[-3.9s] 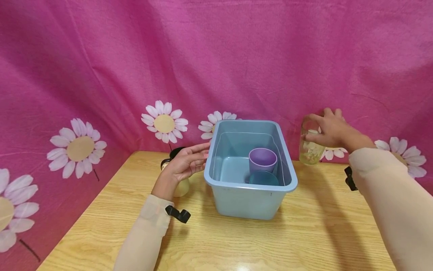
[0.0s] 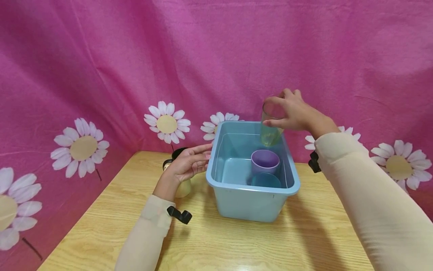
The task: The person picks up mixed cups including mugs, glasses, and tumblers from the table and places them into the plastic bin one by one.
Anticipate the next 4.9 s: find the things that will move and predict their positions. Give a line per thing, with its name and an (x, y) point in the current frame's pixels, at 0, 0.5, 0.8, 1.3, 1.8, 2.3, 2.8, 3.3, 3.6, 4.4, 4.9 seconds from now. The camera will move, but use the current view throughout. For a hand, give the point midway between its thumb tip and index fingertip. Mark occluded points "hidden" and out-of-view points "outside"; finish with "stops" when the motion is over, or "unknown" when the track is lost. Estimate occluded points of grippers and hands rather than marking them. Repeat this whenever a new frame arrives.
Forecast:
clear green glass: (272, 123) (269, 131) (267, 135) (266, 139) (264, 141) (263, 144) stops
right hand: (265, 116) (262, 127) (260, 130) (258, 134) (257, 139) (258, 144) stops

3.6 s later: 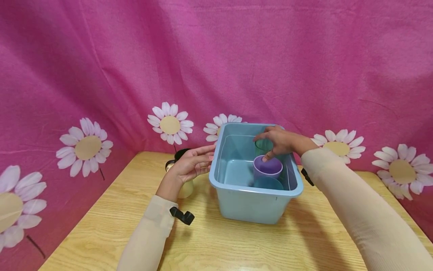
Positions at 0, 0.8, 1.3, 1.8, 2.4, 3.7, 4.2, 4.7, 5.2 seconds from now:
right hand: (259, 150) (259, 150) (259, 149) (261, 148) (269, 138) (292, 143) (289, 151) stops

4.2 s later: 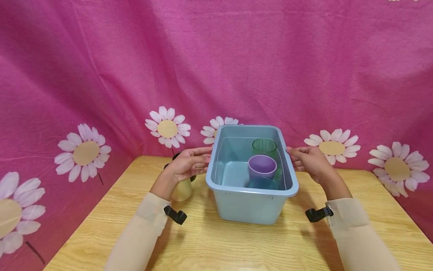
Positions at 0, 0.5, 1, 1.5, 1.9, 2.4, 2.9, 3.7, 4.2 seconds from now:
left hand: (214, 153) (214, 153) (210, 154) (201, 158) (195, 165) (193, 174) (191, 179) stops

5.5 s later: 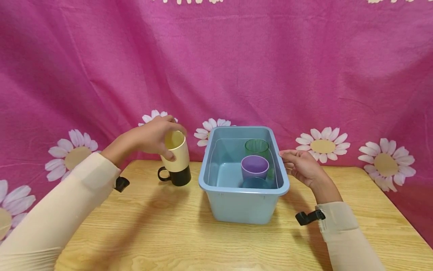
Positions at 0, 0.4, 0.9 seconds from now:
pale yellow mug: (175, 151) (178, 137) (189, 131)
left hand: (184, 147) (187, 134) (197, 128)

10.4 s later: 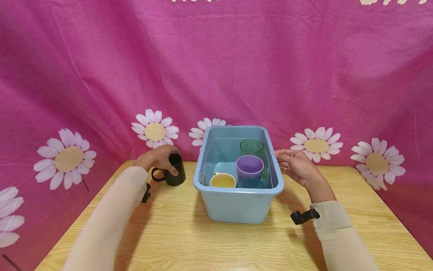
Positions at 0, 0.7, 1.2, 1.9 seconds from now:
black mug: (174, 169) (174, 163) (176, 154) (181, 141)
left hand: (183, 164) (182, 157) (184, 150) (188, 139)

